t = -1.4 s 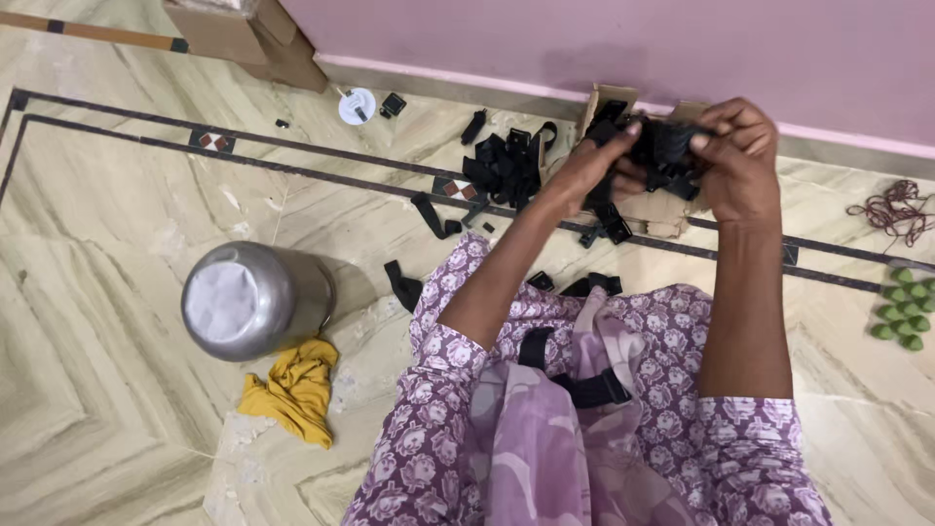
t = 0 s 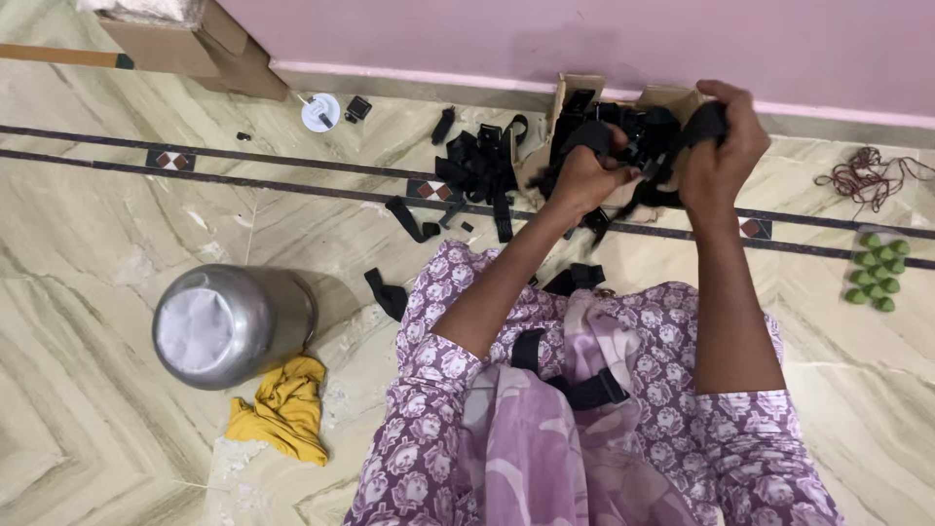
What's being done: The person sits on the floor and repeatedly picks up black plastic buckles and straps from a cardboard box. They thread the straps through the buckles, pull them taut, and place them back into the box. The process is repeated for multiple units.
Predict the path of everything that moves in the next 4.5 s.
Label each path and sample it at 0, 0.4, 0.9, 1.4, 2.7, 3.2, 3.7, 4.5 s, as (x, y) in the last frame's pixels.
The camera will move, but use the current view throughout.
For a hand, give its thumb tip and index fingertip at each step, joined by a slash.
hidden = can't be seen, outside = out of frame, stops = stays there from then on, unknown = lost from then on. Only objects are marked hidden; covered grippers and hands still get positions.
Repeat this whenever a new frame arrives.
black strap harness with buckles: (650, 164) (667, 167) (608, 174) (616, 178) (592, 147) (610, 152) (573, 140) (581, 122)
left hand: (643, 171)/(629, 145) (664, 207)/(665, 156) (637, 163)/(632, 132) (626, 146)/(612, 124) (590, 129)/(580, 107) (628, 176)/(609, 134) (556, 111)/(540, 101) (507, 110)/(491, 92)
right hand: (716, 119)/(701, 88) (775, 100)/(769, 87) (656, 184)/(645, 136) (646, 178)/(655, 129) (652, 172)/(688, 114) (658, 166)/(683, 115) (664, 179)/(682, 135) (758, 144)/(772, 122)

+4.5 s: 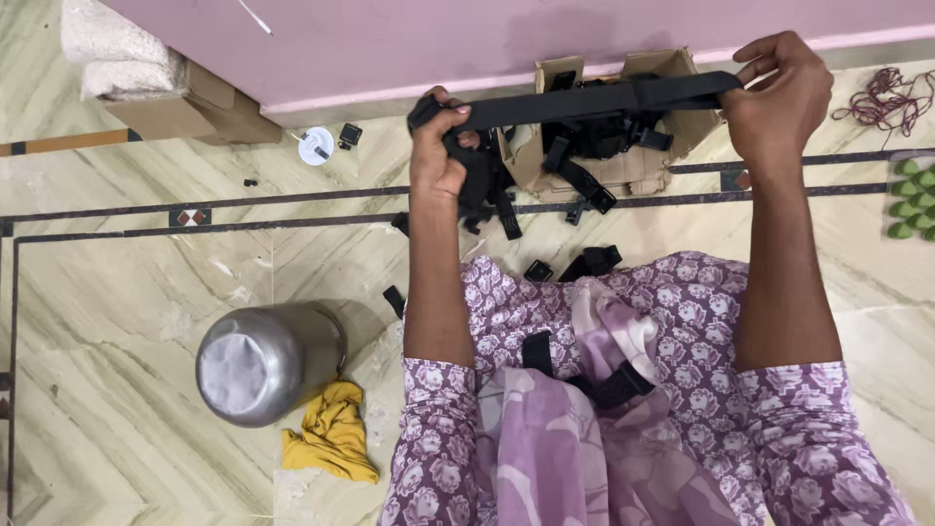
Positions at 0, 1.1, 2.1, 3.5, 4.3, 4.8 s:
black strap harness with buckles: (541, 111) (594, 141) (578, 119) (571, 107) (563, 160) (559, 156)
left hand: (465, 114)/(445, 101) (540, 158)/(553, 139) (462, 131)/(483, 117) (506, 133)/(498, 116) (586, 159)/(567, 133) (566, 136)/(554, 129)
right hand: (732, 94)/(741, 69) (770, 87)/(760, 59) (808, 85)/(800, 57) (740, 51)/(679, 74) (599, 157)/(598, 143) (604, 150)/(602, 139)

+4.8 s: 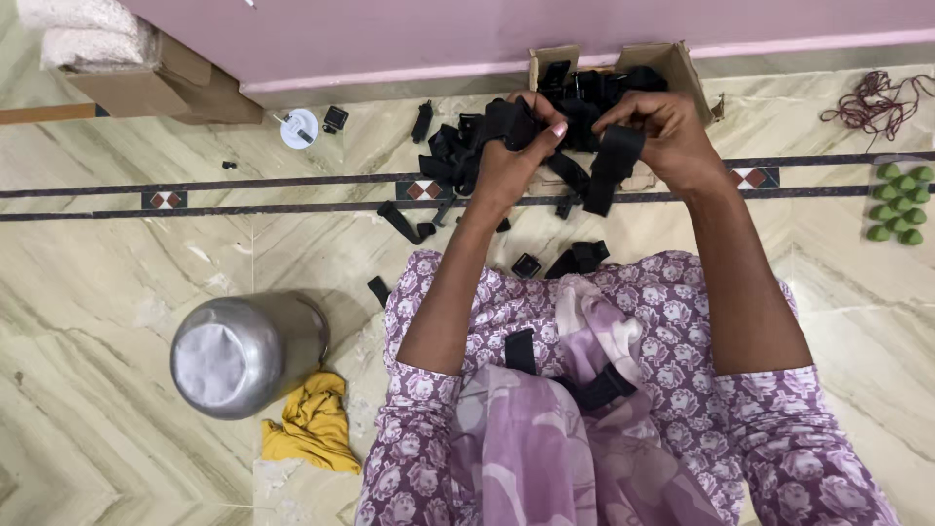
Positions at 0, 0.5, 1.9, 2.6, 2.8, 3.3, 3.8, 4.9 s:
black strap harness with buckles: (555, 146) (614, 152) (563, 120) (557, 150) (558, 152) (563, 148) (572, 132) (575, 145)
left hand: (564, 125)/(551, 118) (610, 179)/(603, 158) (531, 140)/(519, 104) (558, 149)/(554, 102) (549, 139)/(549, 100) (531, 106)/(550, 118) (555, 101)/(541, 116) (565, 106)/(564, 127)
right hand: (602, 141)/(601, 129) (729, 53)/(693, 45) (723, 71)/(705, 69) (560, 195)/(547, 135) (566, 187)/(554, 123) (596, 162)/(579, 123) (606, 116)/(607, 89) (587, 125)/(590, 116)

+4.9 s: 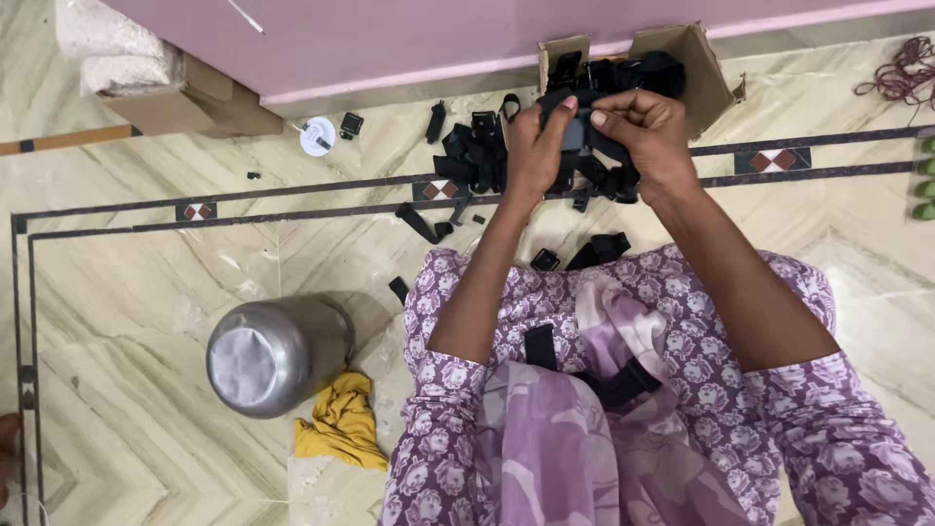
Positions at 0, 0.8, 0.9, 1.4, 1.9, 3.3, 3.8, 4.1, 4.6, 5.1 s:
black strap harness with buckles: (584, 139) (589, 129) (589, 131) (588, 131) (593, 135) (594, 150) (592, 150) (590, 134) (613, 117) (648, 162)
left hand: (572, 101)/(572, 121) (579, 94)/(577, 116) (583, 96)/(584, 115) (591, 96)/(586, 127) (588, 100)/(578, 134) (600, 123)/(595, 139) (580, 111)/(586, 129) (585, 121)/(591, 118) (568, 118)/(567, 143) (640, 183)/(625, 151)
right hand: (595, 118)/(598, 109) (604, 119)/(619, 100) (607, 117)/(621, 95) (607, 119)/(619, 110) (601, 130)/(616, 117) (616, 170)/(617, 145) (609, 140)/(616, 151) (603, 112)/(601, 145) (646, 79)/(632, 80) (718, 108)/(685, 152)

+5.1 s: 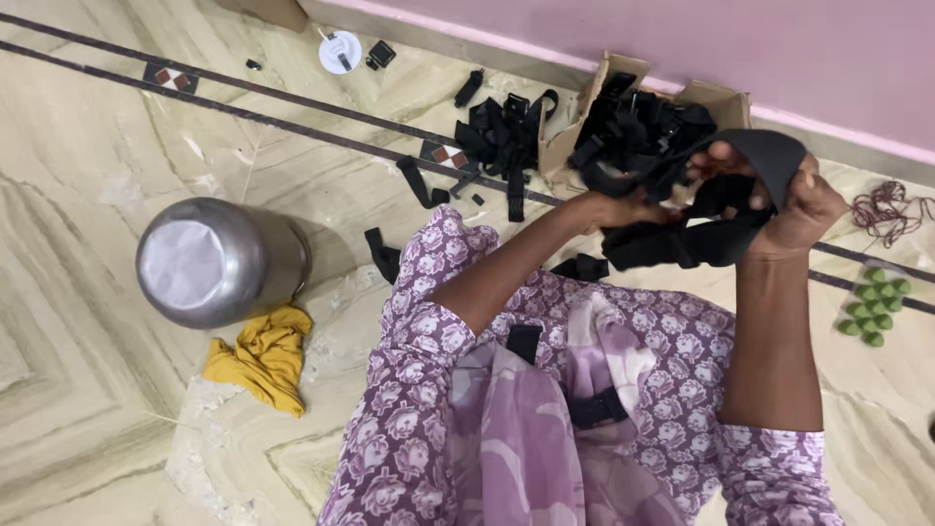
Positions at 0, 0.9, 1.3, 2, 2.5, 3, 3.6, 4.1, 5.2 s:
black strap harness with buckles: (701, 205) (768, 197) (741, 176) (713, 183) (674, 184) (647, 178) (669, 192) (686, 177) (685, 171)
left hand: (676, 221)/(666, 188) (610, 184)/(632, 164) (633, 174)/(642, 167) (656, 190)/(669, 145) (670, 164)/(664, 132) (670, 136)/(657, 103) (672, 194)/(686, 111) (676, 193)/(691, 102) (650, 187)/(679, 101)
right hand: (812, 176)/(757, 206) (854, 141)/(881, 108) (828, 139)/(844, 144) (783, 147)/(793, 130) (732, 164)/(727, 127) (676, 168)/(688, 161) (687, 161)/(698, 160) (709, 154)/(709, 137) (712, 153)/(722, 145)

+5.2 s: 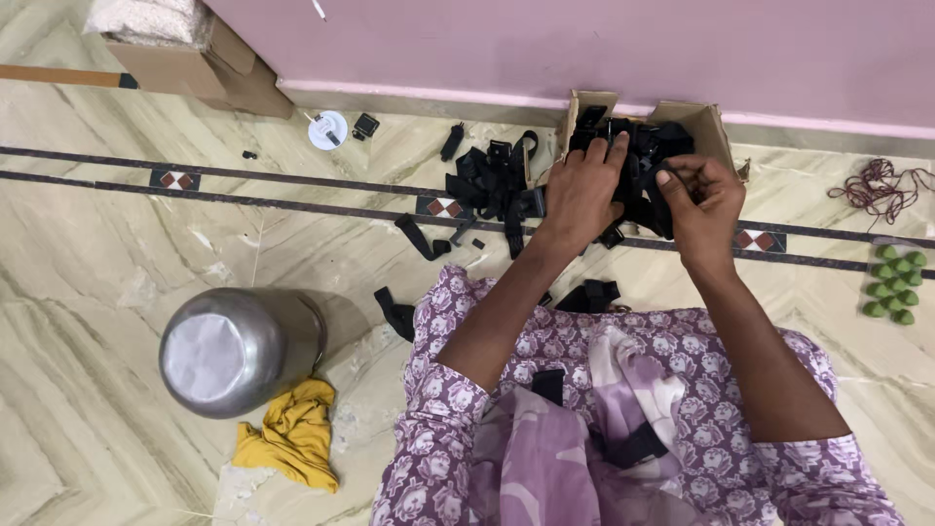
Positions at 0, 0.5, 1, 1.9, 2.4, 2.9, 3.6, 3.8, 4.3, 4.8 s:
black strap harness with buckles: (640, 193) (639, 197) (635, 193) (636, 199) (634, 203) (632, 197) (637, 206) (640, 216) (637, 226) (639, 232)
left hand: (612, 212)/(620, 133) (620, 211)/(619, 131) (614, 206)/(623, 132) (614, 208)/(624, 135) (607, 196)/(630, 142) (616, 206)/(623, 130) (624, 212)/(635, 132) (618, 210)/(639, 138) (613, 192)/(643, 155) (620, 201)/(648, 163)
right hand: (660, 174)/(668, 165) (653, 178)/(664, 172) (643, 181)/(647, 181) (647, 179)/(653, 184) (629, 198)/(638, 201) (642, 186)/(644, 197) (648, 188)/(658, 195) (643, 201)/(654, 206) (635, 222)/(643, 225) (629, 227)/(630, 228)

